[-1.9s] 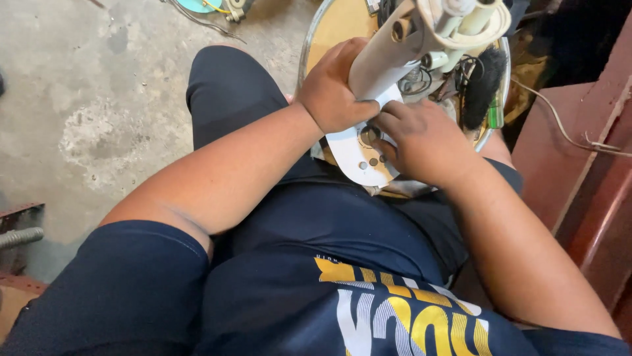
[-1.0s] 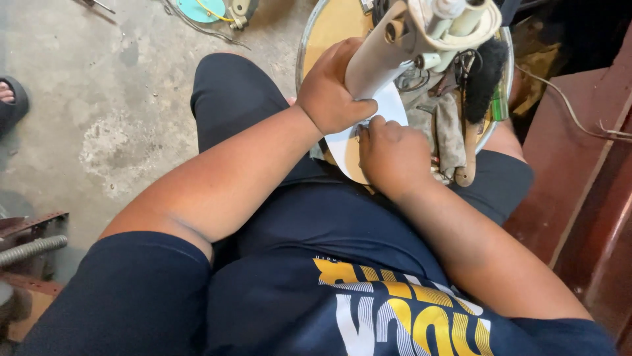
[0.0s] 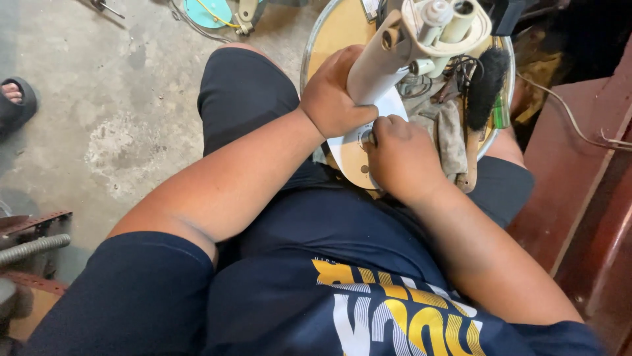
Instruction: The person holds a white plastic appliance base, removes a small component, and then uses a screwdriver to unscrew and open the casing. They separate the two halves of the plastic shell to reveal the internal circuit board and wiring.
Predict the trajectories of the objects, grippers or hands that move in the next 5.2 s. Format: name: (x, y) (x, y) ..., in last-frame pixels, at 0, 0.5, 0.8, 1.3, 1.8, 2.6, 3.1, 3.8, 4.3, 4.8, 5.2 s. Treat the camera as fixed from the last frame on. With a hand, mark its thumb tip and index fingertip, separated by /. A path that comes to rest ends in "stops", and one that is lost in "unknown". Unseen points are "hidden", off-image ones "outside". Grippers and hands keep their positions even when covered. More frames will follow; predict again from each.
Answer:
white plastic fan base with column: (367, 117) (371, 113) (369, 116) (368, 116) (374, 121) (457, 106) (444, 107) (366, 5) (357, 28) (363, 38) (370, 45)
black-bristled brush with wooden handle: (480, 109) (480, 109) (480, 109) (480, 109) (480, 109) hidden hidden (478, 95) (551, 70) (507, 59) (488, 70)
left hand: (368, 106)/(373, 58) (370, 105)/(375, 59) (369, 105)/(375, 57) (370, 105)/(372, 57) (374, 94)/(362, 44) (336, 130)/(344, 67) (355, 101)/(343, 74) outside outside outside outside
right hand: (368, 146)/(383, 142) (360, 138)/(393, 139) (368, 143)/(384, 143) (372, 142)/(384, 139) (392, 185)/(414, 134) (560, 111)/(542, 88) (569, 139)/(511, 110) (468, 136)/(492, 119) (528, 98)/(552, 82) (497, 90)/(523, 70) (470, 103)/(505, 80)

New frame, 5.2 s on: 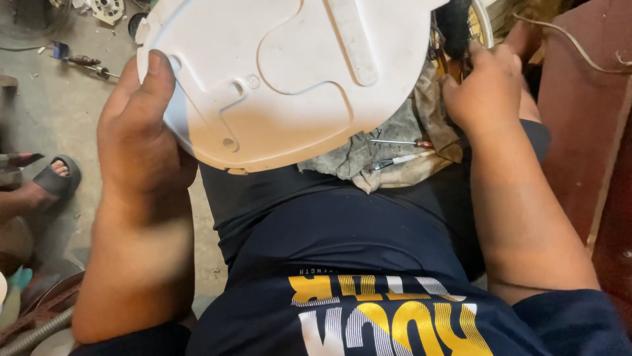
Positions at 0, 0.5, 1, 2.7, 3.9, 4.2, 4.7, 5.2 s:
white plastic fan base with column: (286, 69) (316, 75) (278, 70) (417, 152) (390, 159) (393, 159) (394, 155) (396, 161)
green-handled screwdriver: (477, 58) (477, 58) (477, 58) outside outside outside outside outside
small red-handled screwdriver: (406, 142) (406, 124) (405, 105) hidden hidden hidden hidden hidden
left hand: (158, 58)/(179, 35) (178, 73)/(201, 62) (146, 70)/(171, 45) (325, 173)/(324, 138) (313, 181)/(302, 145) (310, 181)/(297, 144) (311, 180)/(300, 140) (312, 185)/(298, 136)
right hand: (444, 76)/(478, 40) (433, 124)/(438, 117) (419, 100)/(423, 95) (530, 342)/(577, 354) (415, 355)/outside (401, 349)/outside outside (401, 332)/outside

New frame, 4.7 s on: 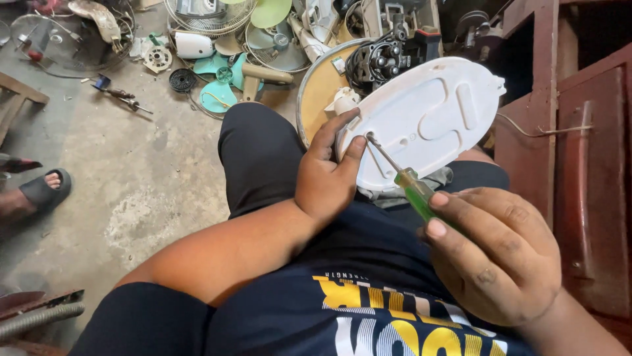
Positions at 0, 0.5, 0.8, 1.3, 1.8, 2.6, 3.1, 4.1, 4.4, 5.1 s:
white plastic fan base with column: (423, 123) (424, 125) (415, 118) (412, 115) (415, 116) (417, 106) (418, 102) (416, 104) (414, 101) (419, 91)
green-handled screwdriver: (410, 184) (417, 180) (399, 163) (382, 160) (391, 162) (393, 118) (406, 102) (419, 84) (425, 81) (426, 82)
left hand: (360, 140)/(355, 113) (361, 142)/(354, 111) (357, 141)/(350, 109) (355, 141)/(348, 110) (356, 139)/(347, 109) (362, 126)/(355, 96) (365, 123)/(358, 92) (367, 121)/(360, 88) (365, 117)/(357, 85) (361, 111)/(353, 81)
right hand: (432, 231)/(436, 222) (439, 217)/(455, 222) (417, 201)/(466, 180) (411, 215)/(431, 197) (417, 222)/(424, 203) (419, 177)/(421, 134) (419, 143)/(442, 90) (427, 103)/(445, 84) (408, 113)/(430, 75) (456, 130)/(411, 108)

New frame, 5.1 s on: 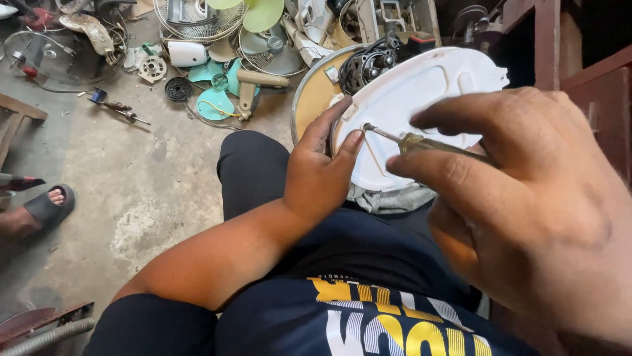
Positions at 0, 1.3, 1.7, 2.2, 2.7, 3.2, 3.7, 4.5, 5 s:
white plastic fan base with column: (415, 111) (415, 107) (415, 109) (416, 109) (410, 108) (408, 118) (383, 121) (363, 156) (361, 151)
green-handled screwdriver: (415, 144) (466, 195) (426, 193) (431, 202) (431, 186) (431, 210) (455, 189) (419, 163) (400, 170)
left hand: (355, 134)/(347, 102) (348, 122)/(337, 89) (350, 125)/(339, 92) (352, 128)/(340, 94) (343, 128)/(328, 95) (344, 141)/(330, 109) (334, 142)/(315, 104) (355, 122)/(351, 113) (349, 112)/(348, 105)
right hand: (452, 173)/(403, 154) (492, 212)/(529, 232) (437, 235)/(453, 206) (447, 253)/(428, 230) (440, 214)/(486, 189) (433, 245)/(482, 247) (479, 197)/(544, 200) (439, 164)/(484, 154) (405, 188)/(444, 177)

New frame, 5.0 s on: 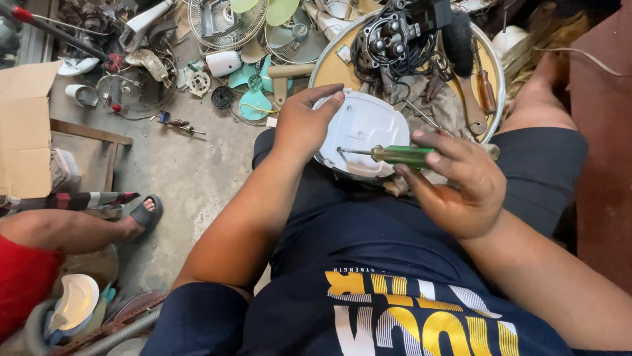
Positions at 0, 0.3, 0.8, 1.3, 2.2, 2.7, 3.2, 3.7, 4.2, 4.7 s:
green-handled screwdriver: (385, 154) (382, 151) (377, 156) (370, 162) (367, 161) (371, 159) (372, 162) (373, 161) (376, 160) (399, 148)
left hand: (340, 96)/(343, 88) (341, 95)/(339, 87) (335, 96)/(332, 87) (335, 105)/(327, 91) stops
right hand: (400, 171)/(429, 156) (403, 167)/(423, 158) (397, 162)/(390, 146) (387, 170)/(383, 155) (388, 175)/(379, 160) (378, 173)/(383, 145) (383, 169)/(387, 152) (391, 168)/(392, 155) (395, 174)/(397, 166) (420, 159)/(429, 159)

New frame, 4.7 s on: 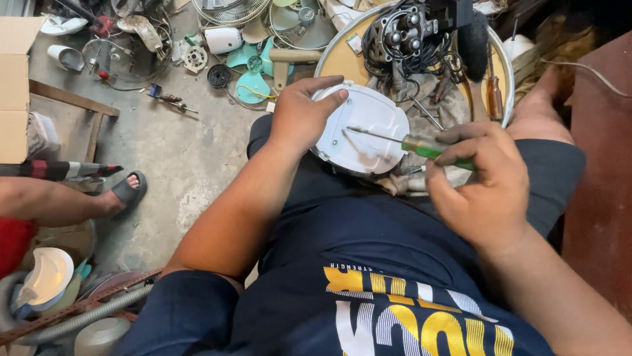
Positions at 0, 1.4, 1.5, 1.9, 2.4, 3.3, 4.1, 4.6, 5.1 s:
green-handled screwdriver: (413, 144) (411, 113) (406, 113) (411, 111) (424, 109) (409, 139) (415, 131) (410, 144) (404, 137)
left hand: (344, 93)/(342, 79) (345, 93)/(343, 80) (345, 94)/(343, 80) (345, 95)/(343, 80) (344, 95)/(342, 81) (346, 98)/(345, 79) (356, 122)/(354, 75) (373, 142)/(378, 130) (371, 140)/(378, 129)
right hand: (434, 158)/(443, 159) (434, 126)/(442, 118) (428, 125)/(433, 119) (434, 125)/(431, 104) (438, 114)/(454, 111) (423, 145)/(432, 126) (421, 141)/(426, 127) (422, 159)/(418, 141) (431, 157)/(413, 151)

